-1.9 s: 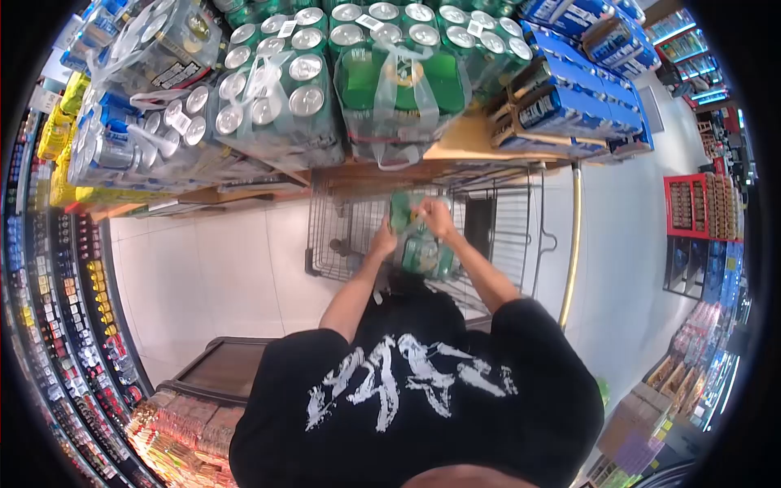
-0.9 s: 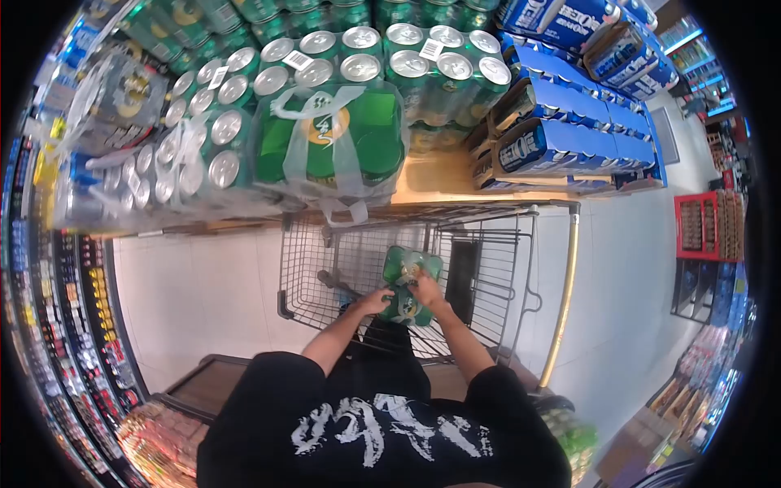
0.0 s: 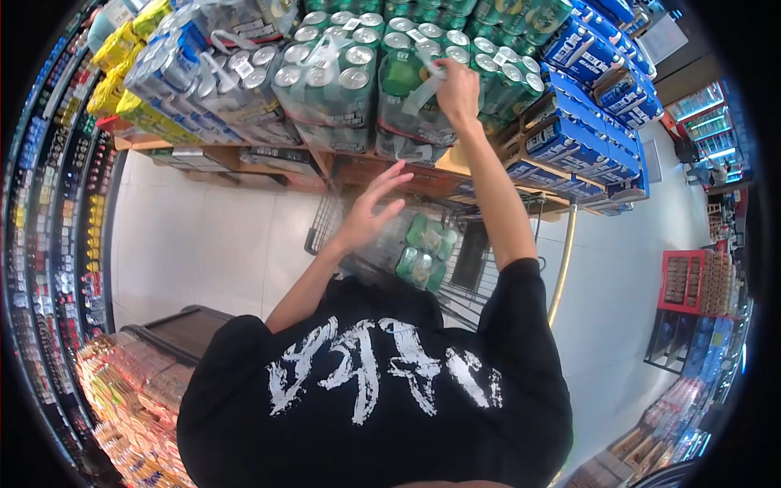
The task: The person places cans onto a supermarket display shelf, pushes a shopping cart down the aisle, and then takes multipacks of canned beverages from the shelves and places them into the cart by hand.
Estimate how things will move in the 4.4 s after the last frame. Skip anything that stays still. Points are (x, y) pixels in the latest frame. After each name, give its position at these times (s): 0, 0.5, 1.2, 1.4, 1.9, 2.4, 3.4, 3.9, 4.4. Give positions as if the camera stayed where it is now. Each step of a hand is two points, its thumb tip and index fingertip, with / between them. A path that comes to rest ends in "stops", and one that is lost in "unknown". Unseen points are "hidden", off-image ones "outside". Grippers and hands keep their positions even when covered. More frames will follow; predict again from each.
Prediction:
green-topped six-pack in plastic bag: (417, 95) (410, 115) (440, 253) (437, 259) (434, 281) (470, 272) (448, 276) (426, 283) (379, 226)
left hand: (401, 204)/(411, 179) (389, 214)/(411, 213) (382, 218)/(431, 216) (364, 210)/(397, 188) (353, 259)/(376, 187) (411, 271)/(408, 196) (338, 257)/(398, 188) (367, 213)/(410, 199) (338, 220)/(371, 219)
right hand: (435, 71)/(439, 64) (450, 54)/(451, 85) (609, 252)/(572, 273) (539, 258)/(516, 277) (519, 231)/(502, 249) (564, 263)/(549, 269) (592, 315)/(557, 324) (565, 283)/(530, 300) (400, 187)/(407, 212)

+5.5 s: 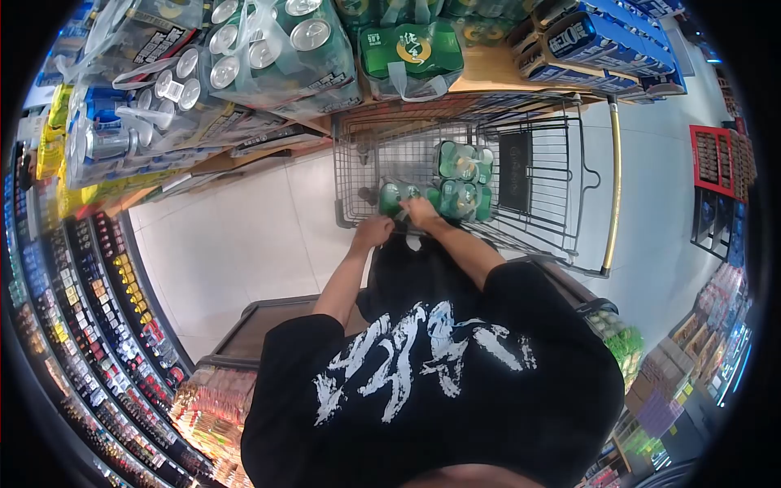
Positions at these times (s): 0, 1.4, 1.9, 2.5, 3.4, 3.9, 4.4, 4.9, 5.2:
green-topped six-pack in plastic bag: (411, 57) (411, 57) (411, 57) (414, 63) (455, 209) (484, 203) (507, 251) (511, 280) (466, 236)
left hand: (395, 226)/(393, 227) (414, 153)/(408, 136) (403, 119)/(407, 109) (399, 169)/(406, 164) (354, 192)/(410, 152) (360, 298)/(327, 195) (346, 453)/(296, 289) (333, 418)/(371, 342) (373, 261)/(442, 206)
right hand: (400, 205)/(403, 206) (444, 90)/(444, 73) (402, 17)/outside (401, 40)/(410, 59) (647, 246)/(620, 250) (582, 224)/(551, 199) (611, 303)/(599, 277) (600, 405)/(598, 382) (661, 353)/(615, 373)

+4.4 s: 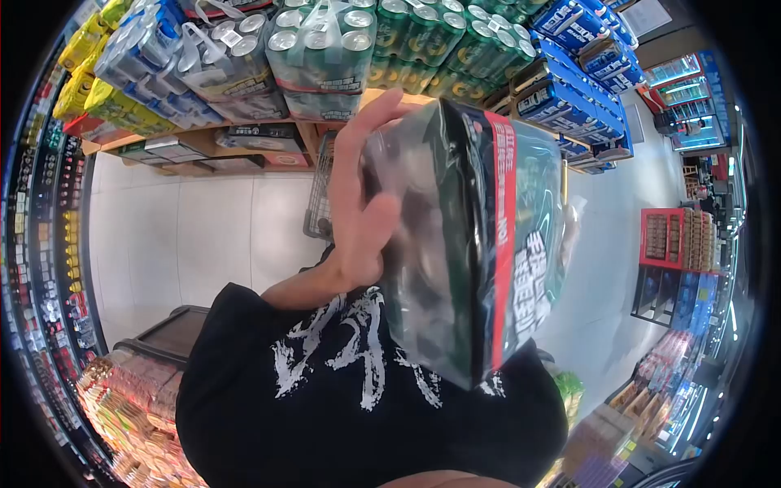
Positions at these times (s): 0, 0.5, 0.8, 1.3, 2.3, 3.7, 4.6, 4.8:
wire shopping cart with yellow handle: (424, 216) (424, 216) (424, 216) (424, 216) (424, 216) (431, 212) (402, 215) (387, 216)
green-topped six-pack in plastic bag: (464, 238) (472, 265) (432, 240) (449, 198) (370, 192) (310, 187) stops
left hand: (389, 203)/(382, 90) (343, 242)/(417, 131) (376, 176)/(427, 163) (412, 203)/(448, 225) (359, 196)/(348, 178) (364, 249)/(356, 247) (324, 262)/(326, 255) (313, 259)/(311, 254)
right hand: (558, 250)/(546, 232) (574, 307)/(564, 293) (602, 199)/(577, 240) (541, 136)/(540, 185) (363, 186)/(365, 192) (569, 224)/(576, 222) (543, 234)/(551, 229) (532, 234)/(542, 230)

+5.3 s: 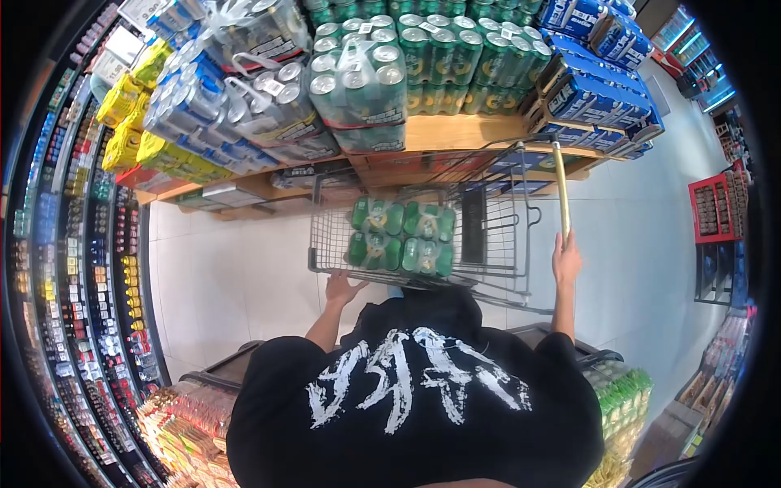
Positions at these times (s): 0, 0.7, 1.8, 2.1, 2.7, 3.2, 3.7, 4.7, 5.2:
bagged green six-pack with silver lids: (359, 85) (359, 85) (358, 83) (350, 82) (356, 157) (375, 228) (393, 241) (375, 223) (373, 217)
left hand: (367, 284)/(348, 274) (356, 285)/(343, 276) (325, 255)/(329, 250) (342, 225)/(350, 223) (355, 162)/(391, 149) (319, 237)/(293, 130) (341, 239)/(323, 146) (363, 230)/(394, 258) (328, 219)/(352, 222)
right hand: (562, 235)/(570, 228) (552, 237)/(561, 228) (352, 47)/(363, 51) (357, 25)/(360, 38) (456, 85)/(424, 89) (462, 155)/(431, 157) (490, 184)/(456, 173) (379, 137)/(404, 188) (331, 203)/(350, 222)

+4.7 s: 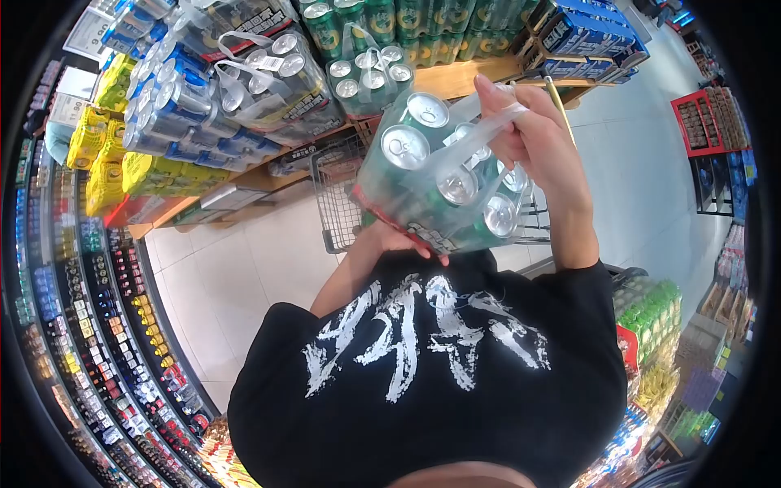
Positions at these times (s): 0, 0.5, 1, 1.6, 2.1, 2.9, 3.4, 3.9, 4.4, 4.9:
bagged green six-pack with silver lids: (442, 177) (416, 176) (379, 219) (420, 211) (465, 218) stops
bagged green six-pack with silver lids: (371, 81) (371, 81) (371, 81) (371, 81) (371, 81) (371, 81) (371, 81) (370, 72) (394, 124) (402, 175)
left hand: (418, 190)/(454, 211) (362, 190)/(385, 187) (349, 218)/(353, 214) (398, 214)/(388, 189) (439, 224)/(433, 199) (410, 192)/(407, 178) (386, 137)/(383, 128) (396, 149)/(397, 140) (380, 160)/(408, 153) (338, 141)/(376, 128)
right hand: (484, 80)/(514, 130) (382, 167)/(402, 184) (356, 222)/(365, 228) (406, 213)/(417, 218) (464, 225)/(457, 226) (386, 62)/(390, 52) (356, 46)/(363, 32) (368, 65)/(362, 62) (389, 71)/(383, 75) (526, 108)/(489, 124)

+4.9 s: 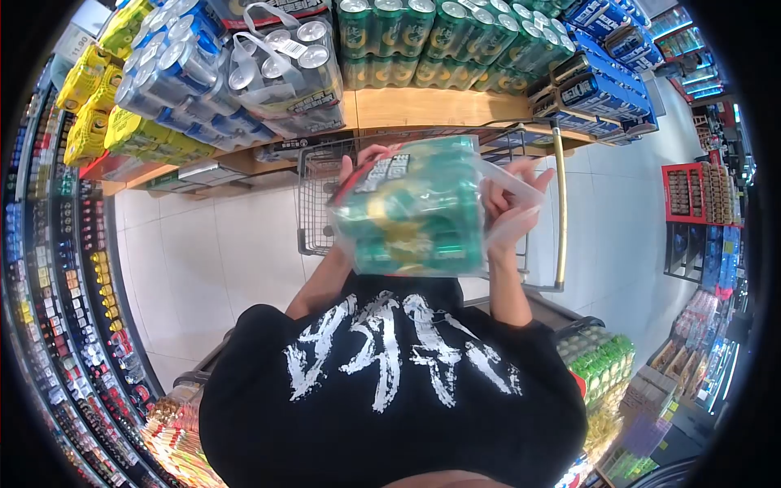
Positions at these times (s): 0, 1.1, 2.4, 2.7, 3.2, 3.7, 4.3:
bagged green six-pack with silver lids: (409, 210) (450, 225) (367, 213) (373, 215) (423, 196) (444, 205) (450, 203)
left hand: (347, 154)/(389, 150) (370, 234)/(378, 148) (317, 215)/(338, 212) (329, 214)/(340, 212) (410, 200)/(394, 191) (430, 211)/(413, 198) (357, 257)/(348, 247)
right hand: (547, 176)/(508, 181) (565, 210)/(537, 236) (360, 192)/(370, 211) (366, 192)/(375, 211) (418, 181)/(420, 187) (449, 194)/(448, 198) (478, 226)/(482, 201)

